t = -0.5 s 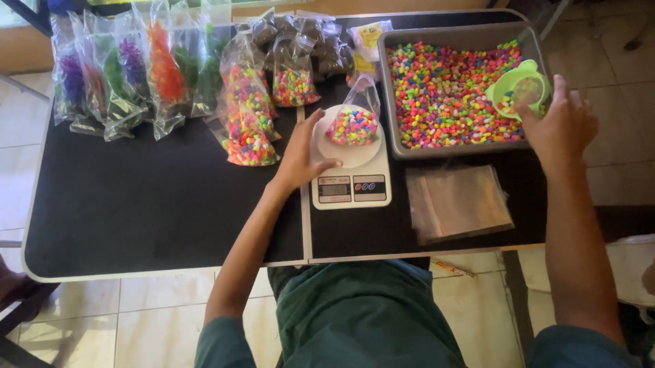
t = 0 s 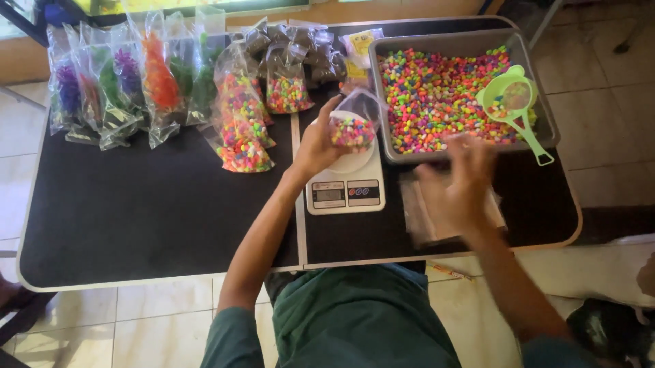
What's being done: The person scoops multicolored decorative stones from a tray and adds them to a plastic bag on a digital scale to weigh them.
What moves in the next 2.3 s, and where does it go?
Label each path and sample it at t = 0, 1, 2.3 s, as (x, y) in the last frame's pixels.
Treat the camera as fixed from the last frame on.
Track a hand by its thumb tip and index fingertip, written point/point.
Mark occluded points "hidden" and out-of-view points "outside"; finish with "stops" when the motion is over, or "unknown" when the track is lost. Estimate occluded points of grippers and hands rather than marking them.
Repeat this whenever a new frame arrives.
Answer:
clear plastic bag of colorful stones: (351, 131) (357, 147) (289, 104)
left hand: (359, 153)/(343, 92) (350, 149)/(345, 136) (252, 116)/(243, 104)
right hand: (417, 165)/(442, 139) (375, 145)/(371, 143) (280, 119)/(285, 103)

